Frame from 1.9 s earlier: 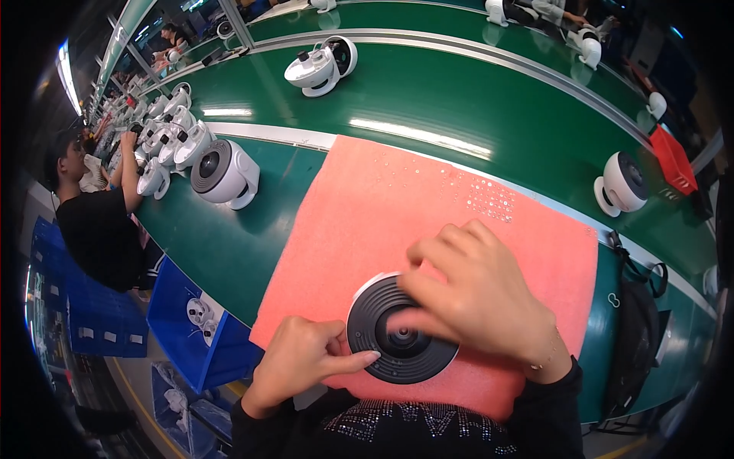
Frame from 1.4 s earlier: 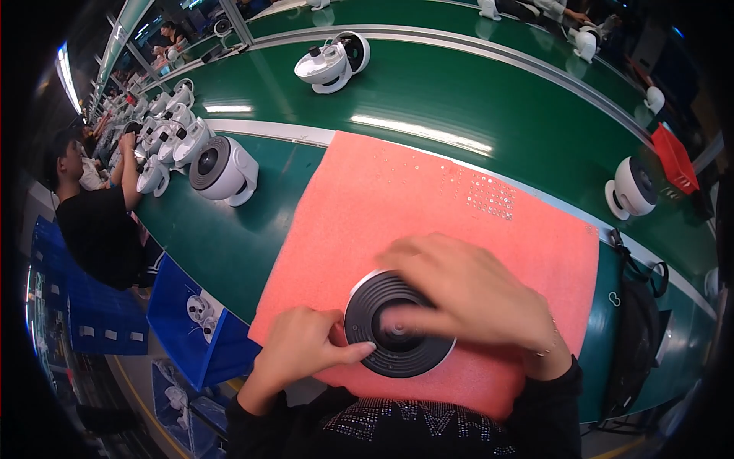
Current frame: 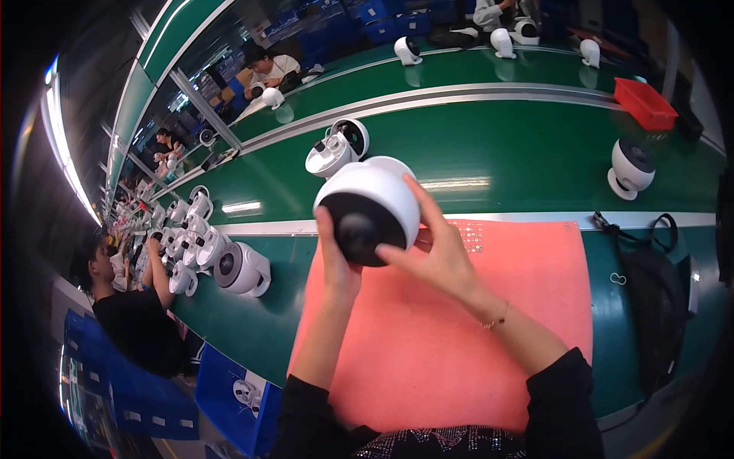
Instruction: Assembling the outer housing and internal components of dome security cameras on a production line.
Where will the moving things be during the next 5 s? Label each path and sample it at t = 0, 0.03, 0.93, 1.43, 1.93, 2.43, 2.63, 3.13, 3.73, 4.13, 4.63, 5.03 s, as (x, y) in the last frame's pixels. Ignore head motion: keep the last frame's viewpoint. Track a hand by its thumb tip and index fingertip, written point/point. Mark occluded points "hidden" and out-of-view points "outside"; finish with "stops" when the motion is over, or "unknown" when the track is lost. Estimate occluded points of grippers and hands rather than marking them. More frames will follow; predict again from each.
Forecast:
white dome camera with black face: (367, 212) (375, 207) (538, 182) stops
white dome camera with black face: (336, 149) (336, 149) (352, 148) (360, 144) (362, 169) (369, 262) (385, 348) (382, 352) (380, 354) (369, 356) (370, 356) (389, 357)
left hand: (313, 209)/(342, 193) (326, 208)/(353, 196) (334, 163)/(331, 164) (319, 138)/(325, 147) (294, 144)/(304, 158) (336, 230)/(354, 230) (395, 304)/(411, 295) (341, 349)/(344, 347) (379, 388)/(352, 390) (380, 389)/(353, 393) (380, 388)/(351, 392) (384, 386)/(383, 382)
right hand: (382, 253)/(409, 179) (398, 232)/(415, 180) (475, 181)/(484, 191) (427, 224)/(432, 190) (455, 226)/(428, 207) (421, 275)/(413, 214) (395, 332)/(376, 301) (396, 344)/(417, 311) (387, 313)/(421, 310) (392, 376)/(378, 340) (400, 384)/(370, 374) (380, 335)/(385, 325)

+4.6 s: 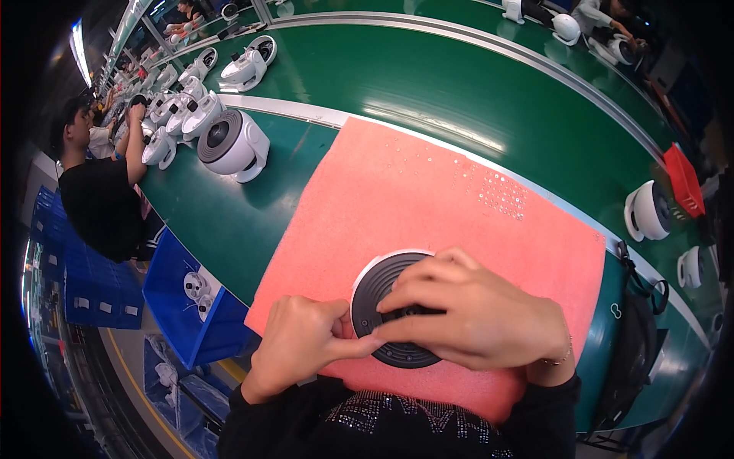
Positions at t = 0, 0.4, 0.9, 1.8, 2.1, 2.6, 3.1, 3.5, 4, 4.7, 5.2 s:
white dome camera with black face: (405, 309) (410, 309) (402, 272) (470, 156) (487, 147) (499, 132) (518, 139) (618, 144) (614, 156) (652, 212) (652, 212)
white dome camera with black face: (248, 64) (248, 64) (248, 64) (248, 64) (248, 64) (248, 64) (248, 64) (248, 64) (248, 64) (342, 62) (393, 75)
left hand: (380, 340)/(340, 333) (380, 336)/(373, 326) (389, 325)/(370, 246) (328, 160)/(375, 116) (346, 139)/(383, 117) (336, 124)/(385, 85) (385, 154)/(389, 102) (473, 237)/(479, 182) unknown
right hand: (420, 349)/(390, 329) (407, 278)/(405, 264) (385, 316)/(411, 211) (412, 227)/(469, 120) (417, 205)/(485, 125) (426, 204)/(494, 119) (450, 200)/(488, 114) (576, 144)/(539, 130) (573, 155)/(597, 166) (455, 195)/(459, 170) (468, 185)/(468, 139)

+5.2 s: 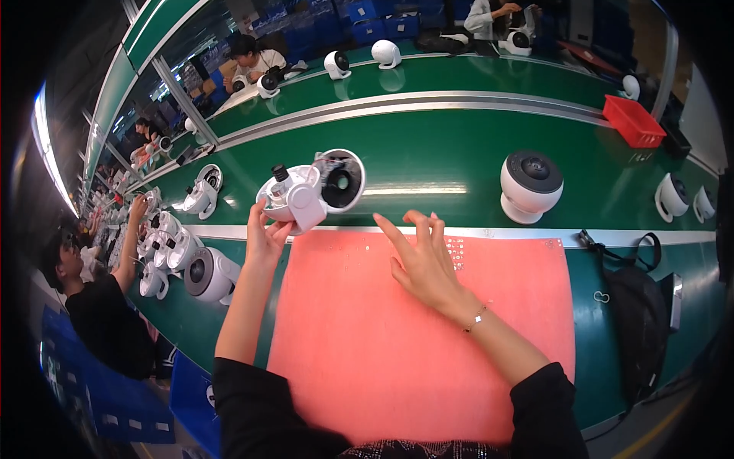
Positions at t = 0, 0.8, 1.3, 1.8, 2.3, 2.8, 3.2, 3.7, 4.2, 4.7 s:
white dome camera with black face: (307, 192) (266, 367) (246, 375) (258, 376) (262, 372) (292, 369) (296, 369) (293, 367) (266, 371) (255, 360)
left hand: (261, 198)/(274, 204) (341, 293)/(354, 292) (298, 347)/(307, 342) (335, 389)/(316, 390) (338, 384)/(314, 394) (337, 383)/(315, 392) (335, 383)/(312, 393) (332, 384)/(310, 393) (332, 381)/(329, 345) (343, 368)/(315, 303)
right hand: (403, 257)/(383, 222) (364, 310)/(360, 290) (362, 354)/(366, 324) (358, 342)/(389, 332) (354, 354)/(355, 326) (358, 387)/(334, 375) (359, 388)/(322, 374) (362, 374)/(330, 360) (338, 358)/(345, 318) (337, 352)/(346, 279)

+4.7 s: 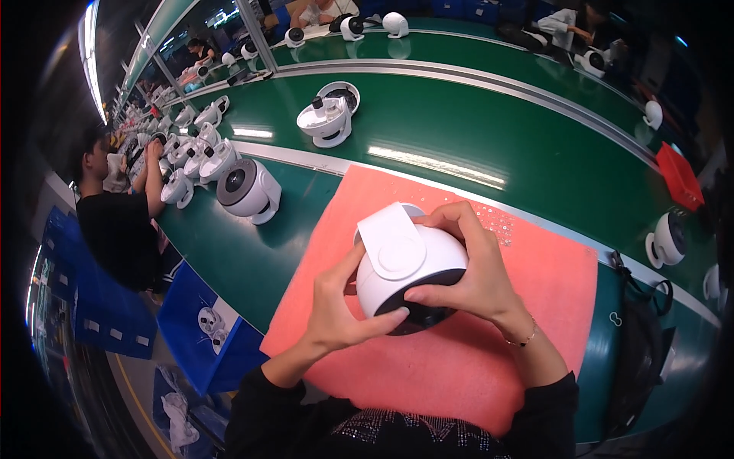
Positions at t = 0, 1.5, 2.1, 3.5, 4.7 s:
white dome camera with black face: (409, 269) (386, 185) (398, 196) (482, 183) (571, 171)
white dome camera with black face: (328, 115) (328, 115) (328, 115) (328, 115) (419, 156)
left hand: (399, 312)/(382, 238) (302, 194)/(354, 147) (355, 216)/(361, 165) (388, 163)/(399, 145) (359, 134)/(385, 141)
right hand: (408, 292)/(432, 219) (402, 256)/(448, 168) (411, 256)/(442, 168) (526, 172)/(491, 164) (556, 174)/(595, 157)

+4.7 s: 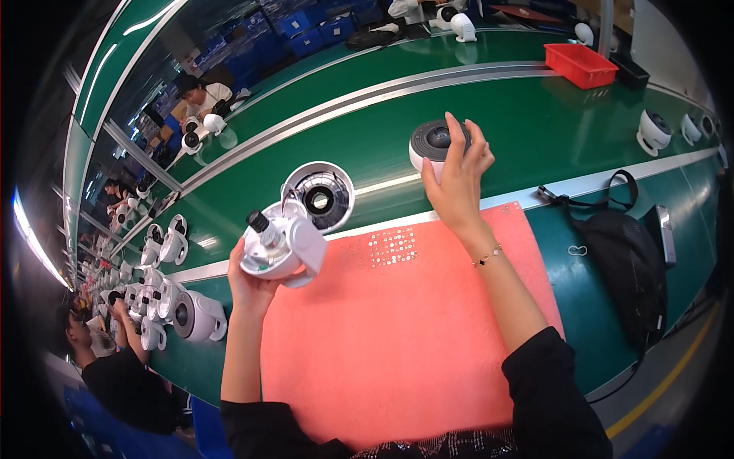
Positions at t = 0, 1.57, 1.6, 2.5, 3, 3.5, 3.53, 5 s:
white dome camera with black face: (440, 150) (290, 253) (291, 252) (400, 230) (422, 257) (419, 264) (416, 266) (420, 301)
white dome camera with black face: (295, 228) (299, 291) stops
left hand: (239, 240)/(266, 229) (232, 265)/(265, 222) (234, 264)/(268, 221) (417, 274)/(352, 212) (442, 296)/(372, 236) (442, 311)/(363, 261) (442, 313)/(361, 265) (416, 334)/(423, 317)
right hand: (430, 162)/(457, 121) (318, 323)/(318, 197) (320, 320)/(319, 198) (409, 210)/(421, 193) (439, 316)/(414, 200) (442, 298)/(400, 215) (440, 301)/(397, 218) (455, 350)/(381, 286)

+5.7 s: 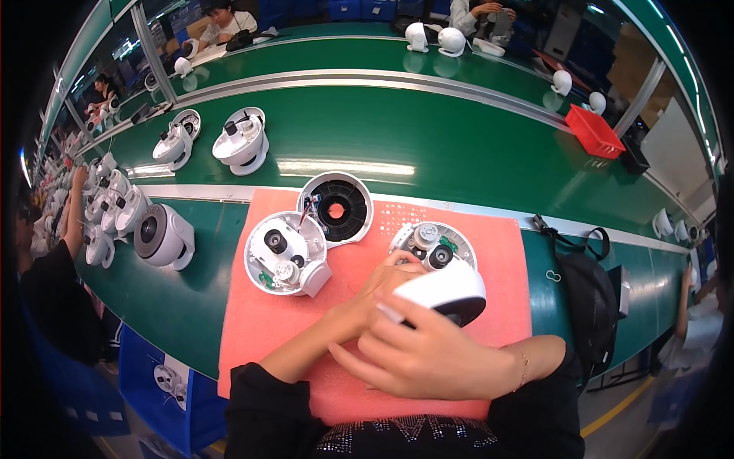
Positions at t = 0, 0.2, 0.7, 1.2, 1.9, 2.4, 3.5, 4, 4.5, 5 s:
white dome camera with black face: (437, 273) (432, 279) (436, 279) (428, 289) (441, 291) (456, 270) (435, 311) (433, 316) (431, 303) (429, 305)
left hand: (427, 302)/(436, 281) (431, 305)/(436, 291) (427, 297)/(436, 281) (429, 302)/(435, 285) (430, 316)/(437, 288) (431, 318)/(431, 290) (394, 332)/(386, 312) (415, 344)/(383, 329) (405, 322)/(362, 322) (403, 320)/(365, 323)
right hand: (383, 374)/(346, 346) (386, 373)/(357, 354) (383, 359)/(363, 340) (368, 415)/(353, 405) (483, 317)/(466, 298) (469, 258)/(481, 242) (410, 307)/(415, 277) (455, 287)/(462, 265) (443, 261)/(471, 274) (450, 263)/(462, 274)

